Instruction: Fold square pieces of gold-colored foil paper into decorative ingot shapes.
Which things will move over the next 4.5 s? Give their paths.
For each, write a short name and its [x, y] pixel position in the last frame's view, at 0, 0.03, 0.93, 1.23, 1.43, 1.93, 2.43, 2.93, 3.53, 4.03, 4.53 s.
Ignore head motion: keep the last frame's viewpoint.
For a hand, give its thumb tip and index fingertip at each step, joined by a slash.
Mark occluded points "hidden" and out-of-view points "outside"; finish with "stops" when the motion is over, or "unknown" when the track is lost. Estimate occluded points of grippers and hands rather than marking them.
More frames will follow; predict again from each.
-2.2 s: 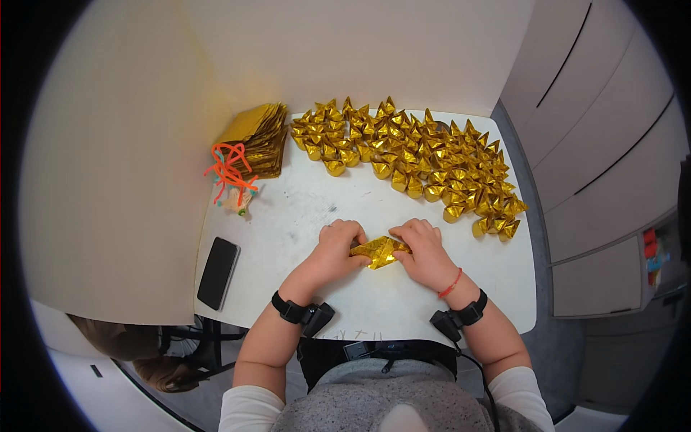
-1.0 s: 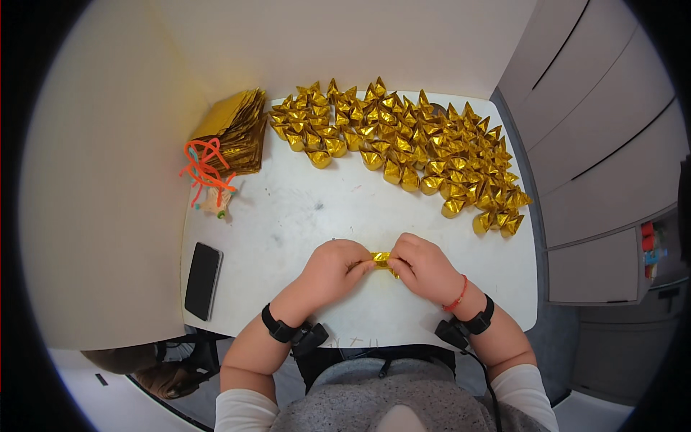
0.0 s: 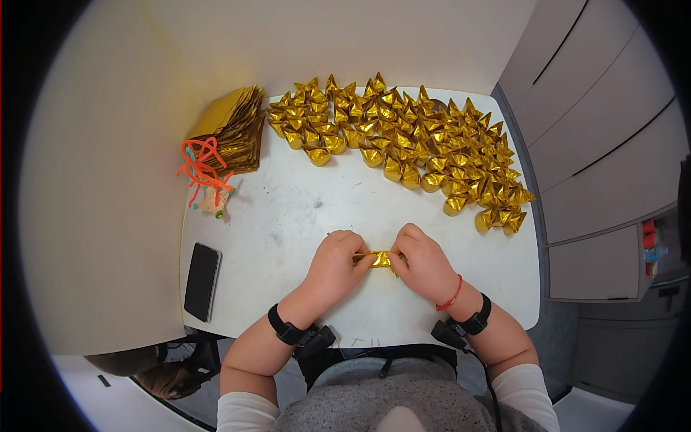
gold foil paper ingot: [380, 259] [380, 259] [381, 258] [383, 260] [384, 255] [385, 260] [386, 243] [388, 256] [383, 259] [387, 248] [388, 241]
left hand: [370, 260]/[363, 257] [370, 260]/[363, 257] [371, 257]/[371, 249] [373, 257]/[372, 252] [376, 258]/[374, 254] [379, 260]/[377, 255] [388, 248]/[388, 238] [380, 241]/[384, 246] [385, 241]/[385, 253] [393, 254]/[389, 268] [396, 265]/[394, 262]

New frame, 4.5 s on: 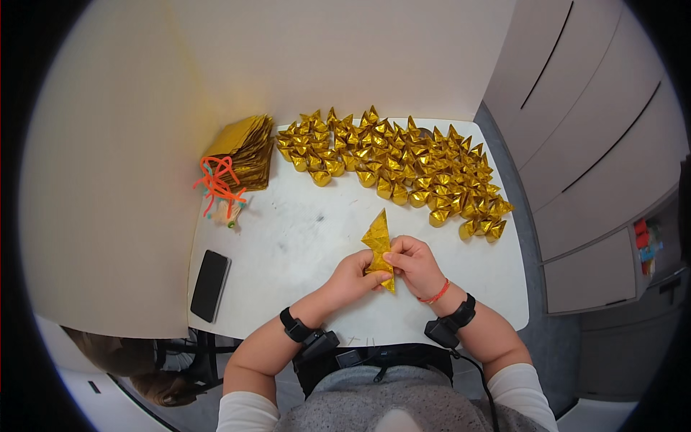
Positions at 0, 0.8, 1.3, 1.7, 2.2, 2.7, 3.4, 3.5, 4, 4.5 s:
gold foil paper ingot: [381, 251] [380, 274] [380, 275] [379, 274] [377, 271] [376, 271] [375, 265] [376, 265] [377, 266] [378, 259]
left hand: [389, 272]/[387, 271] [374, 271]/[376, 262] [377, 281]/[378, 269] [377, 286]/[379, 272] [367, 286]/[380, 271] [366, 286]/[382, 262] [372, 283]/[380, 259] [374, 282]/[381, 257] [377, 277]/[382, 255] [375, 270]/[377, 247]
right hand: [385, 256]/[392, 259] [379, 270]/[384, 268] [395, 283]/[386, 277] [392, 287]/[391, 285] [386, 279]/[392, 277] [387, 277]/[394, 277] [383, 274]/[389, 273] [384, 273]/[391, 272] [383, 269]/[392, 269] [384, 262]/[391, 261]

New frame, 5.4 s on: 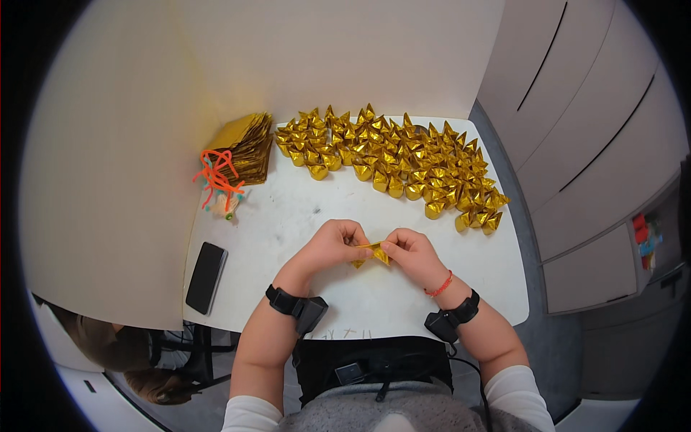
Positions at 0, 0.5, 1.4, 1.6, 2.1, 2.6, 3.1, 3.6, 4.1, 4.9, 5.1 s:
gold foil paper ingot: [375, 253] [364, 267] [378, 231] [375, 227] [399, 229] [388, 241] [391, 235] [393, 241] [400, 235] [379, 266] [378, 269]
left hand: [370, 254]/[363, 249] [375, 262]/[372, 259] [375, 235]/[376, 224] [391, 252]/[392, 243] [386, 239]/[388, 241] [382, 245]/[382, 245] [381, 241]/[378, 241] [384, 249]/[381, 248] [374, 239]/[375, 229] [374, 272]/[373, 261] [375, 273]/[377, 260]
right hand: [381, 247]/[383, 254] [381, 252]/[382, 253] [396, 239]/[399, 248] [391, 241]/[395, 250] [393, 239]/[392, 239] [401, 246]/[398, 239] [404, 249]/[397, 242] [401, 239]/[403, 236] [398, 240]/[397, 235] [390, 283]/[385, 278] [390, 283]/[391, 282]

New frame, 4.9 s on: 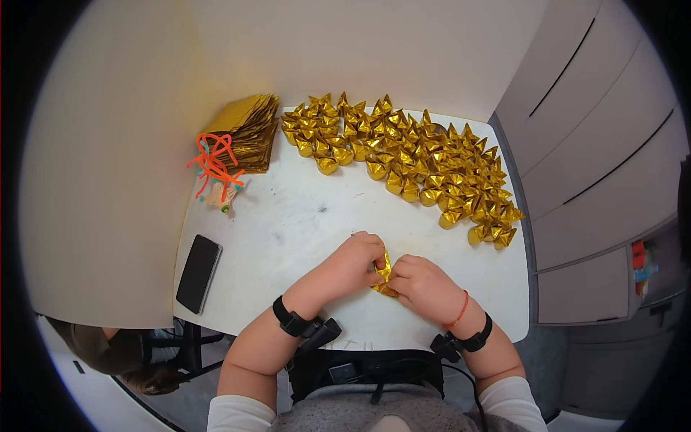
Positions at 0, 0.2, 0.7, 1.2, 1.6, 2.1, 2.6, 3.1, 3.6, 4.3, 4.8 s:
gold foil paper ingot: [384, 274] [384, 277] [380, 275] [380, 275] [380, 273] [379, 268] [391, 258] [396, 256] [391, 256] stops
left hand: [378, 279]/[379, 268] [379, 281]/[384, 268] [368, 284]/[383, 268] [366, 282]/[382, 266] [373, 286]/[383, 268] [383, 274]/[380, 252] [388, 250]/[381, 238] [394, 248]/[395, 241] [386, 240]/[387, 246] [384, 238]/[384, 243] [382, 240]/[380, 244]
right hand: [395, 293]/[390, 287] [395, 294]/[397, 293] [389, 275]/[395, 272] [390, 274]/[397, 272] [390, 274]/[396, 272] [391, 274]/[401, 265] [388, 269]/[394, 264] [406, 248]/[403, 256] [399, 245]/[397, 253] [402, 248]/[400, 247] [401, 252]/[404, 255]

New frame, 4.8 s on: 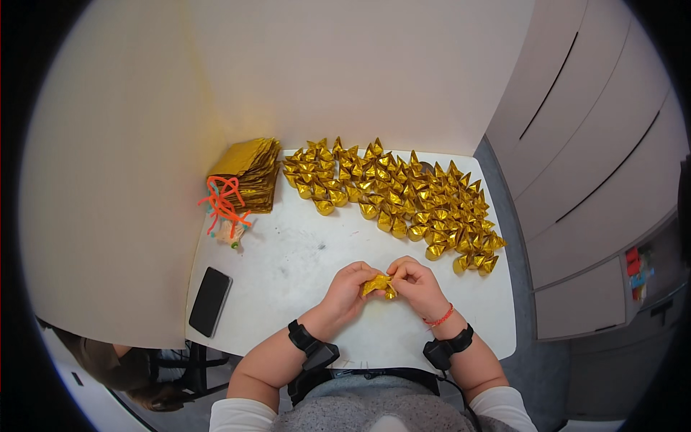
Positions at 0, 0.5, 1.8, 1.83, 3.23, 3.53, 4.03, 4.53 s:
gold foil paper ingot: [380, 285] [380, 281] [380, 274] [380, 274] [377, 270] [379, 276] [379, 271] [381, 281]
right hand: [392, 282]/[395, 285] [390, 281]/[392, 279] [389, 273]/[391, 282] [388, 273]/[391, 283] [381, 275]/[378, 283] [387, 274]/[389, 277] [389, 274]/[391, 270] [388, 280]/[391, 277]

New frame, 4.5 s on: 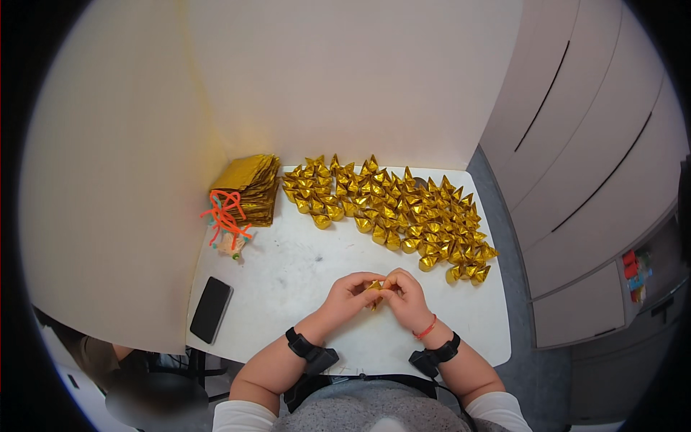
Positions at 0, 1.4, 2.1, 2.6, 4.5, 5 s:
gold foil paper ingot: [376, 292] [386, 292] [383, 291] [381, 280] [343, 231] [349, 221]
left hand: [376, 286]/[381, 285] [372, 282]/[375, 292] [369, 280]/[373, 289] [367, 278]/[374, 285] [351, 241]/[334, 222] [358, 230]/[340, 212]
right hand: [382, 290]/[385, 287] [394, 279]/[380, 287] [393, 277]/[382, 284] [392, 276]/[379, 284] [390, 271]/[380, 274] [390, 272]/[383, 275]

